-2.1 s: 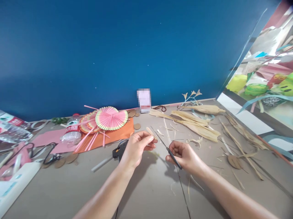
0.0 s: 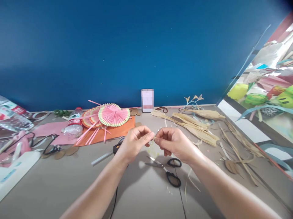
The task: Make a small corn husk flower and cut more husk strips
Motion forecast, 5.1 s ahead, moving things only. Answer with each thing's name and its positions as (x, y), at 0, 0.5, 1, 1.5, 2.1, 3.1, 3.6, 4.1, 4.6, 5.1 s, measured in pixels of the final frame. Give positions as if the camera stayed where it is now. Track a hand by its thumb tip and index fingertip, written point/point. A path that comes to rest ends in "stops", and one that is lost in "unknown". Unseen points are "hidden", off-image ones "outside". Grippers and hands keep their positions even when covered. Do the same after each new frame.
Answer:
trimmed corn husk strip: (154, 137) (155, 137) (156, 136) (154, 130) (158, 132) (156, 131) (159, 134) (159, 138) (157, 129) (161, 130)
left hand: (154, 132)/(152, 138) (155, 134)/(151, 141) (152, 131)/(151, 137) (146, 129)/(145, 135) (155, 134)/(154, 139) (148, 130)/(148, 137) (155, 133)/(154, 139) (157, 136)/(154, 145) (149, 132)/(148, 137) (157, 136)/(158, 137)
right hand: (155, 140)/(157, 144) (155, 138)/(159, 142) (160, 133)/(164, 141) (170, 123)/(165, 129) (157, 134)/(161, 138) (164, 130)/(161, 130) (158, 133)/(163, 136) (162, 136)/(166, 140) (170, 121)/(168, 128) (161, 130)/(166, 134)

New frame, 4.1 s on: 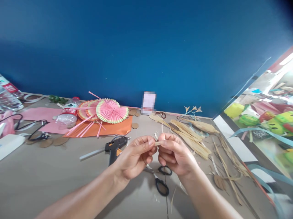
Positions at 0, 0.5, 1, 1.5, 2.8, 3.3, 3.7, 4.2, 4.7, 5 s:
trimmed corn husk strip: (157, 143) (156, 133) (160, 135) (161, 141) (161, 138) (155, 138) (149, 134) (154, 138) (160, 137) (162, 138)
thin corn husk scrap: hidden hidden hidden hidden hidden (157, 140) (156, 174) (166, 184) stops
left hand: (155, 141)/(150, 149) (147, 135)/(146, 139) (156, 140)/(156, 142) (159, 146)/(155, 151) (160, 147)/(160, 142) (154, 137)/(153, 140) (147, 132)/(148, 134) (154, 136)/(151, 141) (161, 147)/(158, 148) (160, 144)/(157, 148)
right hand: (161, 142)/(164, 146) (170, 128)/(167, 134) (161, 135)/(164, 139) (160, 142)/(164, 147) (161, 140)/(163, 147) (162, 141)/(157, 145) (162, 171)/(159, 180) (159, 154)/(158, 148) (157, 142)/(163, 145) (160, 143)/(165, 146)

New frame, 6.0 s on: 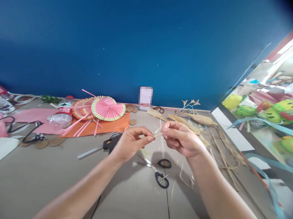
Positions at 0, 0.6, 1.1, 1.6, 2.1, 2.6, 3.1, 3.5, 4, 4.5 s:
trimmed corn husk strip: (158, 134) (169, 131) hidden hidden hidden hidden hidden hidden hidden hidden
left hand: (154, 136)/(152, 139) (141, 124)/(143, 125) (143, 127)/(144, 128) (143, 129)/(144, 129) (140, 127)/(141, 127) (119, 113)/(121, 116) (128, 117)/(127, 123) (124, 115)/(125, 119) (125, 117)/(126, 122) (112, 114)/(117, 120)
right hand: (164, 128)/(167, 131) (174, 130)/(170, 129) (184, 146)/(181, 145) (184, 136)/(181, 139) (182, 138)/(181, 139) (176, 134)/(176, 133) (177, 131)/(175, 130) (175, 131)/(174, 133) (161, 136)/(160, 139) (185, 170)/(187, 165)

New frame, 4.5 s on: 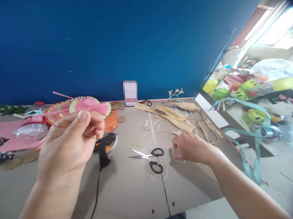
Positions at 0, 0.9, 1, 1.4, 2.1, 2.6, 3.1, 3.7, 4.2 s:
black-handled scissors: (149, 157) (149, 157) (153, 162) (153, 160) (163, 154) stops
left hand: (87, 114)/(96, 120) (104, 123)/(107, 126) (105, 122)/(108, 127) (111, 124)/(114, 130) (120, 134)/(126, 138) (132, 164)/(133, 170) (142, 134)/(143, 130) (141, 140)/(140, 140) (140, 140)/(141, 139)
right hand: (175, 154)/(176, 150) (168, 179)/(164, 180) (172, 173)/(167, 173) (165, 177)/(160, 166) (171, 128)/(169, 132) (157, 119)/(158, 119) (150, 140)/(148, 139) (151, 129)/(150, 129) (152, 123)/(151, 124)

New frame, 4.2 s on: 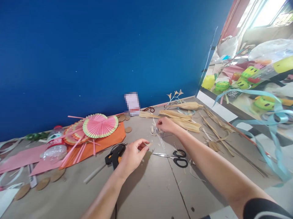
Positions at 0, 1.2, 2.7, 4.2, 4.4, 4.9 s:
small corn husk petal: (158, 126) (152, 140) (150, 142) (154, 143) (154, 138) (155, 143)
left hand: (148, 147)/(149, 146) (149, 143)/(149, 144) (147, 144)/(149, 145) (153, 146)/(154, 150) (153, 146)/(155, 145) (153, 146)/(155, 149)
right hand: (157, 128)/(157, 129) (160, 135)/(158, 134) (153, 139)/(157, 145) (154, 146)/(153, 144) (153, 142)/(155, 143) (154, 139)/(159, 141)

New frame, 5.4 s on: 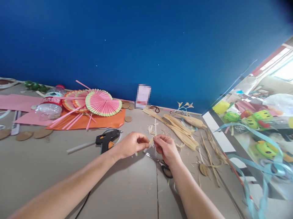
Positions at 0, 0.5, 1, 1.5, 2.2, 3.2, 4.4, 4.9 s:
small corn husk petal: (152, 143) (144, 138) (146, 139) (148, 137) (147, 132) (148, 139) stops
left hand: (150, 145)/(149, 147) (145, 140)/(144, 138) (146, 141)/(147, 138) (145, 135)/(143, 136) (144, 136)/(143, 137) (148, 141)/(146, 141) (147, 136)/(145, 138) (149, 138)/(146, 141)
right hand: (154, 137)/(155, 143) (156, 136)/(154, 132) (151, 137)/(152, 138) (153, 136)/(153, 137) (155, 137)/(155, 139) (150, 140)/(149, 137) (152, 138)/(153, 140) (150, 140)/(152, 141)

